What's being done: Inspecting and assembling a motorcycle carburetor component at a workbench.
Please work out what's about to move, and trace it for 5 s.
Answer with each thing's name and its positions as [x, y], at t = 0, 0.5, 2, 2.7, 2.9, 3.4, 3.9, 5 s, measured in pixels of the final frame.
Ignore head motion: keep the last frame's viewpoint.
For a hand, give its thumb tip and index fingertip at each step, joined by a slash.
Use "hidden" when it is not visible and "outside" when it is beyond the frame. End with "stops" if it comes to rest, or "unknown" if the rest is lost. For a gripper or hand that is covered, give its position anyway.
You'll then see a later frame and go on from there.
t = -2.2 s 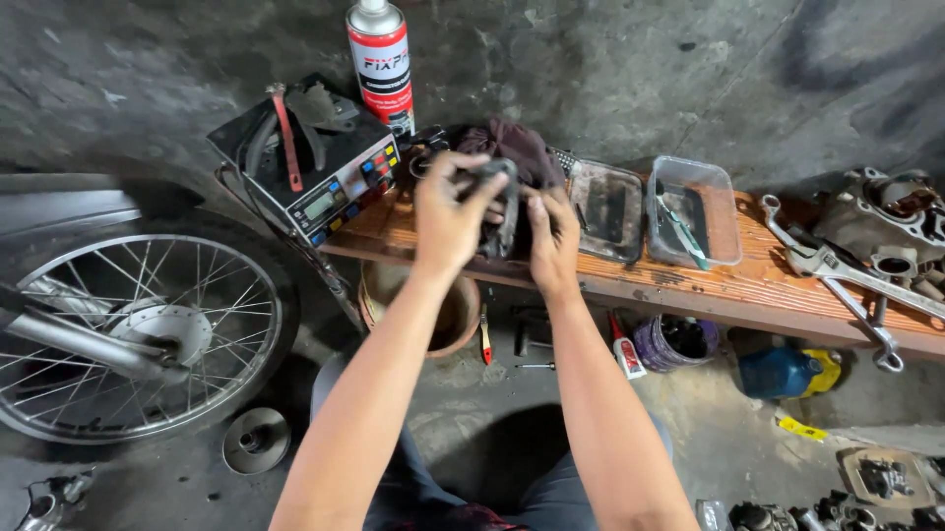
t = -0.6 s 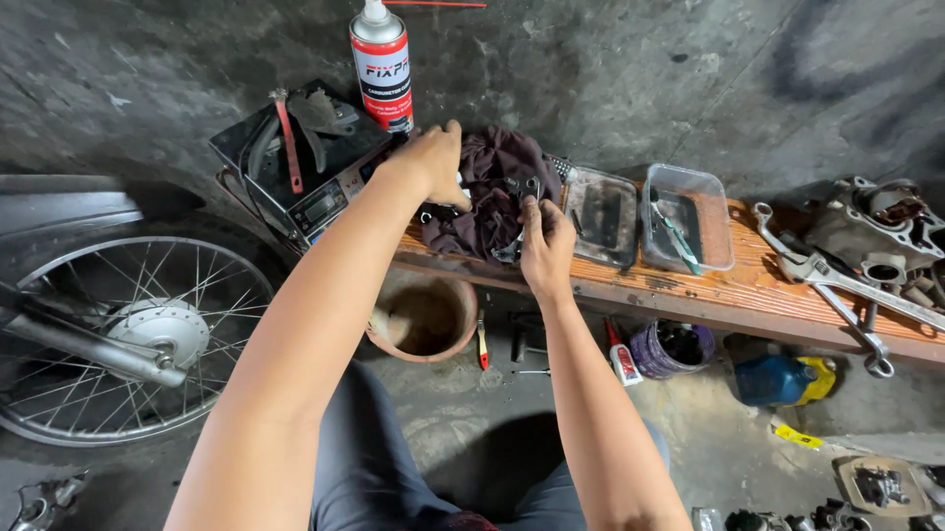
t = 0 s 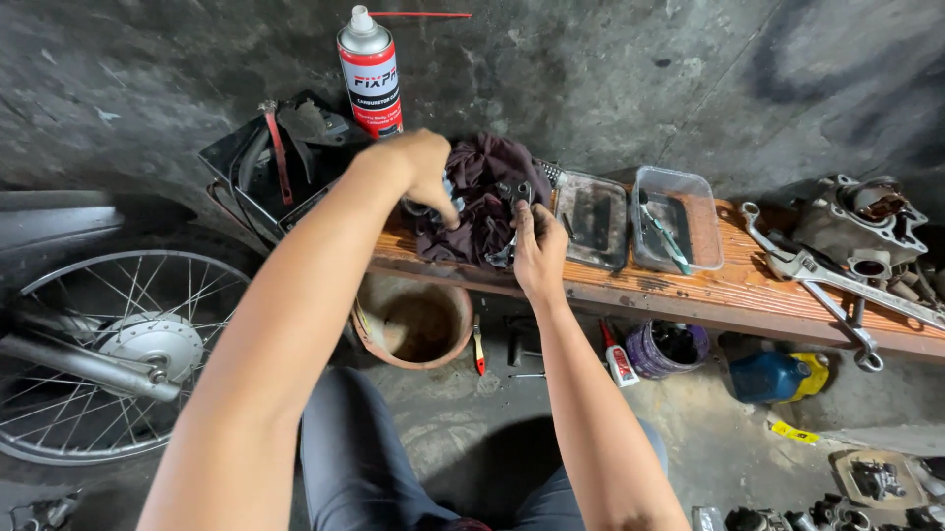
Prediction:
black and silver brake caliper body: [431, 202] [462, 186] [469, 175] [445, 212] [448, 231] [448, 210] [439, 199] [448, 204]
grey metal caliper bracket: [518, 209] [520, 206] [523, 211] [518, 213] [517, 212] [522, 214] [488, 200] [499, 187]
left hand: [459, 233]/[432, 184] [430, 147]/[467, 170] [487, 193]/[463, 143] [465, 242]/[420, 192] [473, 267]/[453, 190] [488, 234]/[440, 179] [473, 220]/[429, 165] [484, 219]/[434, 179]
right hand: [524, 204]/[512, 230] [531, 203]/[517, 227] [533, 206]/[517, 229] [531, 206]/[513, 229] [528, 205]/[510, 224] [539, 208]/[518, 224] [481, 214]/[483, 210] [501, 201]/[509, 190]

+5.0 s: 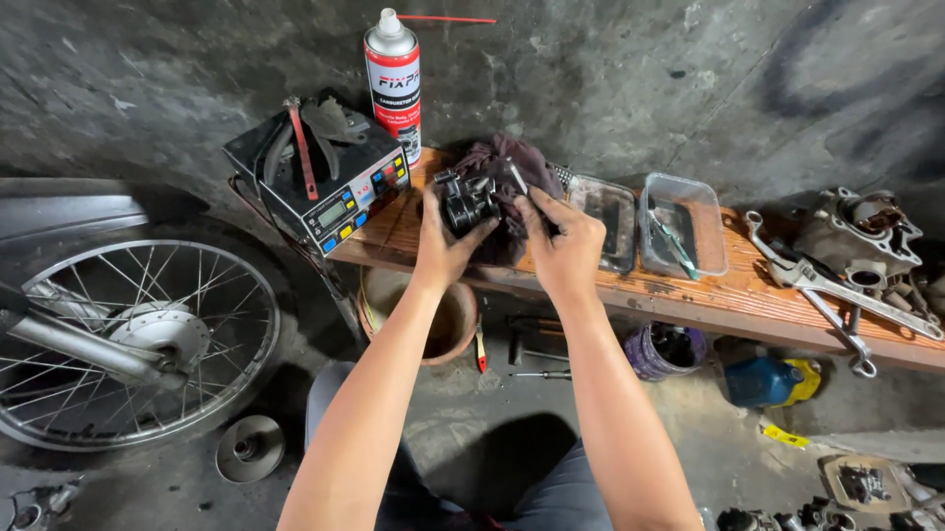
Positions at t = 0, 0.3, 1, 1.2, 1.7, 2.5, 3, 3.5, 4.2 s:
grey metal caliper bracket: [520, 187] [497, 185] [477, 183] [478, 187] [480, 211] [457, 209] [448, 211] [449, 212] [440, 211]
left hand: [501, 218]/[453, 177] [492, 212]/[452, 172] [481, 204]/[459, 177] [481, 198]/[445, 175] [476, 206]/[450, 173] [477, 207]/[469, 184] [451, 186]/[460, 175] [461, 205]/[452, 180] [439, 187]/[449, 184]
right hand: [521, 201]/[528, 190] [498, 189]/[499, 181] [478, 199]/[484, 185] [479, 197]/[483, 188] [490, 207]/[499, 164] [494, 195]/[482, 163] [474, 233]/[492, 198] [488, 222]/[492, 192] [497, 238]/[509, 251]

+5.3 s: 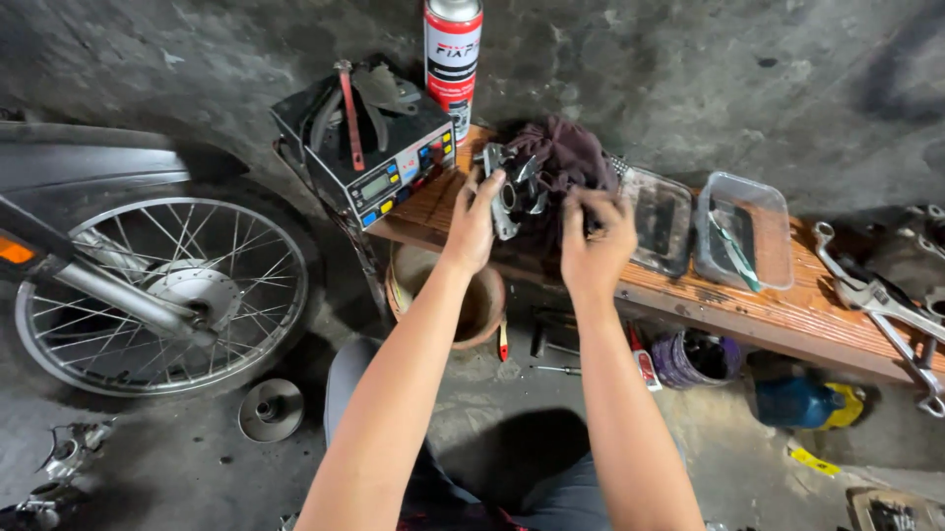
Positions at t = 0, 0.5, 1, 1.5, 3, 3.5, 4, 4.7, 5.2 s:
black and silver brake caliper body: [518, 186] [526, 172] [516, 172] [510, 189] [520, 192] [519, 192] [517, 191] [324, 151] [350, 150]
grey metal caliper bracket: [498, 195] [499, 192] [500, 189] [502, 186] [497, 195] [495, 196] [494, 195] [298, 167] [323, 166]
long dark brake pad: [378, 86] [378, 86] [391, 92] [456, 53] [574, 179] stops
left hand: [495, 177]/[483, 168] [481, 150]/[488, 146] [485, 162]/[492, 148] [498, 166]/[491, 165] [480, 180]/[474, 172] [481, 173]/[478, 169] [472, 177]/[470, 173] [266, 151]/[291, 141] [296, 143]/[319, 142]
right hand: [575, 200]/[573, 195] [415, 129]/[411, 100] [409, 110]/[406, 99] [485, 93]/[492, 86] [570, 213]/[577, 211] [569, 201]/[588, 197] [595, 199]/[605, 188] [404, 122]/[418, 108] [432, 90]/[429, 94]

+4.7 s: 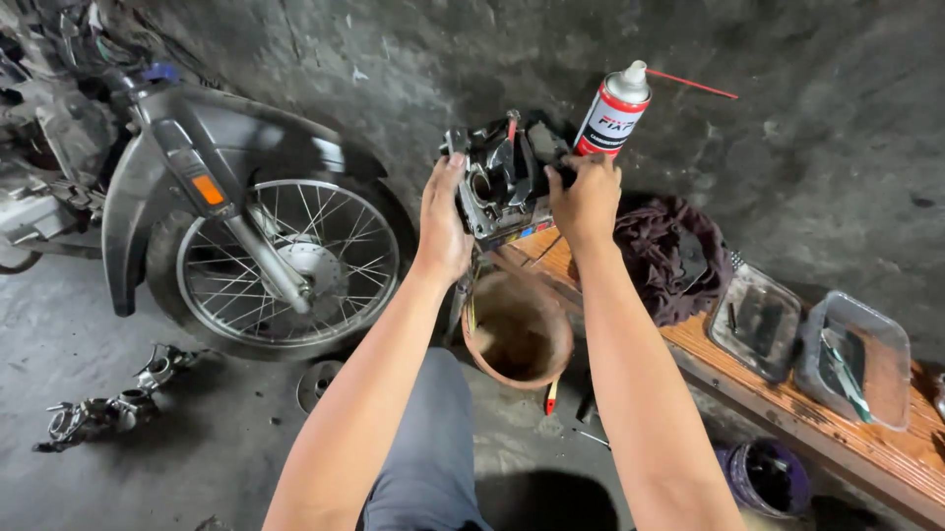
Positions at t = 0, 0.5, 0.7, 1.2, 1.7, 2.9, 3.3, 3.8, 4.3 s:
black and silver brake caliper body: [492, 180] [520, 185] [563, 199] [659, 264] [654, 263] [653, 273] [649, 272] [648, 265] [632, 235]
grey metal caliper bracket: [467, 187] [494, 192] [537, 206] [630, 260] [622, 249] [623, 266] [616, 264] [618, 255] [604, 232]
short grey brake pad: [548, 146] [566, 144] [640, 163] [680, 302] [640, 283] [638, 277] [635, 273] [633, 263] [621, 225]
left hand: [452, 169]/[465, 165] [482, 169]/[495, 172] [526, 190]/[535, 175] [623, 249]/[633, 241] [620, 252]/[632, 246] [651, 284]/[645, 259] [646, 284]/[637, 254] [648, 273]/[636, 248] [630, 231]/[612, 214]
right hand: [551, 171]/[566, 162] [593, 152]/[588, 154] [662, 187]/[667, 183] [697, 336]/[699, 342] [655, 315]/[648, 312] [662, 311]/[660, 315] [660, 309]/[659, 312] [705, 324]/[699, 315] [739, 331]/[743, 319]

